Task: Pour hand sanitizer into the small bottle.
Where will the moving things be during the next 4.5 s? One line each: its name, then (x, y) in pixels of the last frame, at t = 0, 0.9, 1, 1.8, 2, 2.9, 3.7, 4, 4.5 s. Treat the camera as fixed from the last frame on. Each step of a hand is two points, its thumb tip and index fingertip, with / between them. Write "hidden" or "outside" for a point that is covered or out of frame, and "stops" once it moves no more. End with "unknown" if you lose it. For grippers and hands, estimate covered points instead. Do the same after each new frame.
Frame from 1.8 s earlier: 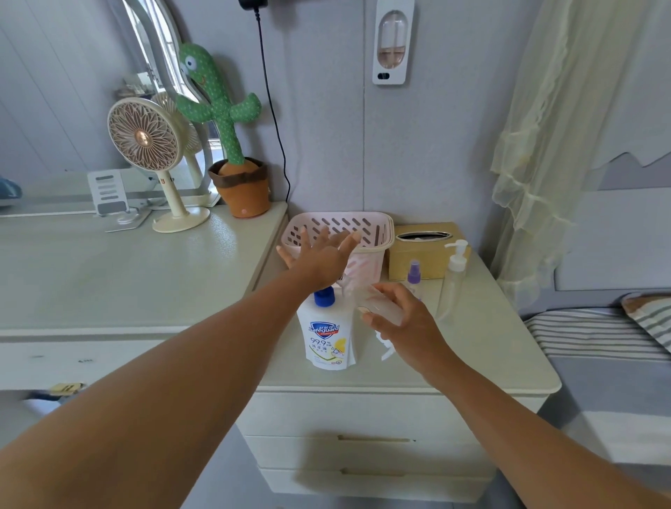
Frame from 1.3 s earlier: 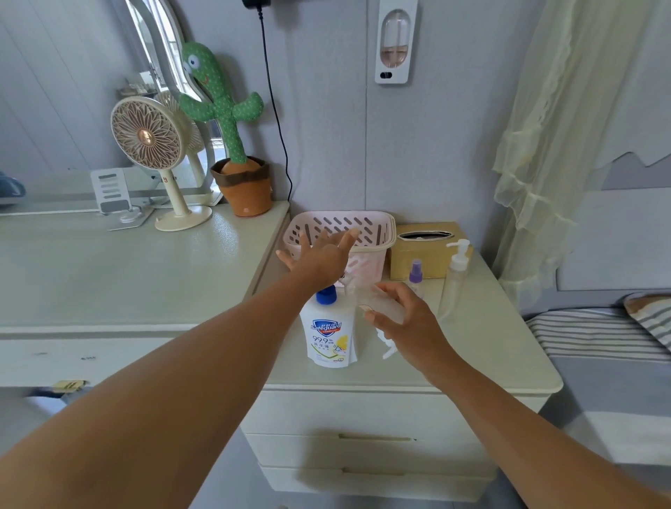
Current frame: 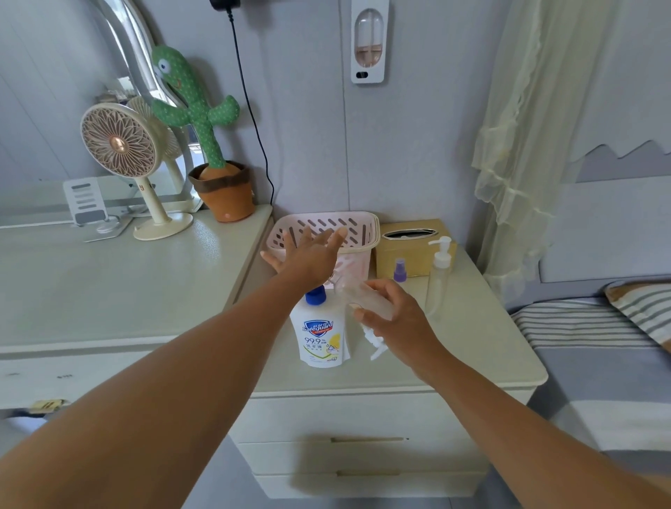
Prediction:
left hand: (337, 233)/(329, 226) (344, 239)/(336, 237) (345, 235)/(336, 232) (346, 240)/(339, 237) (349, 241)/(342, 237) (348, 240)/(341, 235) (348, 242)/(339, 238) (345, 241)/(338, 227) (346, 239)/(335, 226)

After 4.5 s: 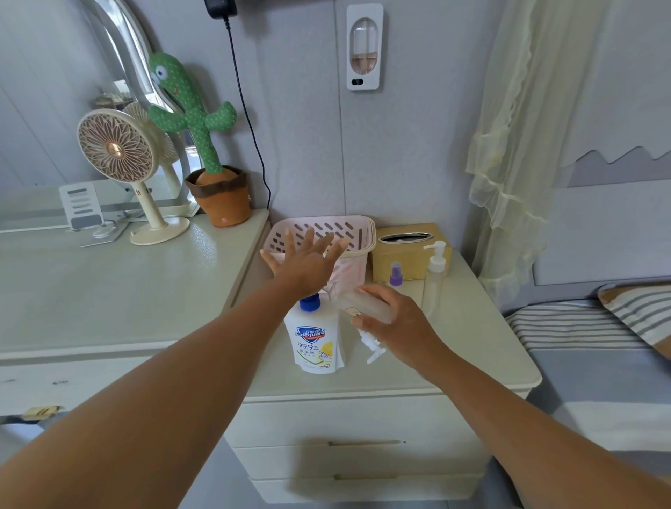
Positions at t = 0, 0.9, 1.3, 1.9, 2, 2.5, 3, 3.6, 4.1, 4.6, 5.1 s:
left hand: (342, 243)/(332, 231) (342, 247)/(333, 238) (338, 250)/(331, 244) (336, 249)/(328, 244) (341, 243)/(329, 243) (338, 250)/(330, 247) (339, 250)/(331, 246) (339, 251)/(331, 245) (336, 249)/(326, 244) stops

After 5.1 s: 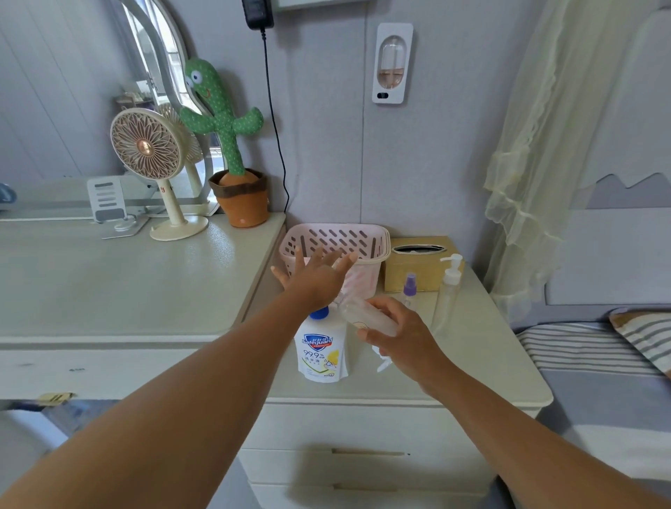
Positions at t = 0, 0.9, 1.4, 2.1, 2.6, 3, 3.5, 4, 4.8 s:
left hand: (351, 255)/(341, 248) (354, 253)/(343, 246) (358, 249)/(344, 249) (359, 248)/(346, 246) (365, 248)/(349, 245) (358, 258)/(345, 250) (358, 260)/(344, 250) (359, 261)/(345, 252) (364, 252)/(348, 244)

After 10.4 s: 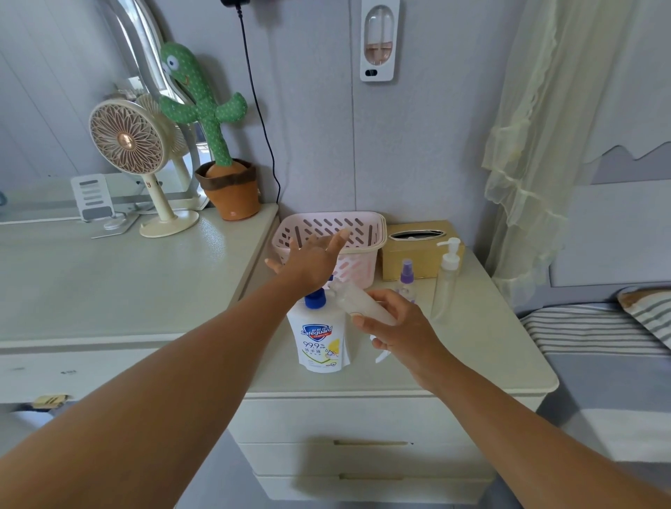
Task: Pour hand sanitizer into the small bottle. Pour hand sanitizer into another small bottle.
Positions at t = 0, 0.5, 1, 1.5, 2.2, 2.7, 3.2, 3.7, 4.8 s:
small clear plastic bottle: (365, 304) (362, 303) (370, 304) (390, 317) (356, 325) (358, 335) (351, 347) (337, 347) outside
white pump cap with tube: (382, 355) (382, 355) (382, 355) (382, 355) (387, 357) (390, 359) (427, 337) (415, 363) hidden
white Safeguard bottle with blue pump: (318, 335) (319, 331) (316, 317) (311, 315) stops
left hand: (352, 228)/(337, 234) (347, 232)/(338, 235) (345, 210)/(334, 204) (400, 300)/(391, 296) (372, 334)/(355, 317) (371, 344)/(354, 324) (368, 361)/(351, 334) (356, 366)/(334, 330) outside/(403, 421)
right hand: (353, 313)/(360, 292) (350, 309)/(358, 291) (362, 308)/(368, 294) (384, 327)/(388, 308) (382, 354)/(368, 333) (389, 354)/(384, 350) (432, 277)/(440, 304) (414, 267)/(417, 288) (412, 425)/(385, 383)

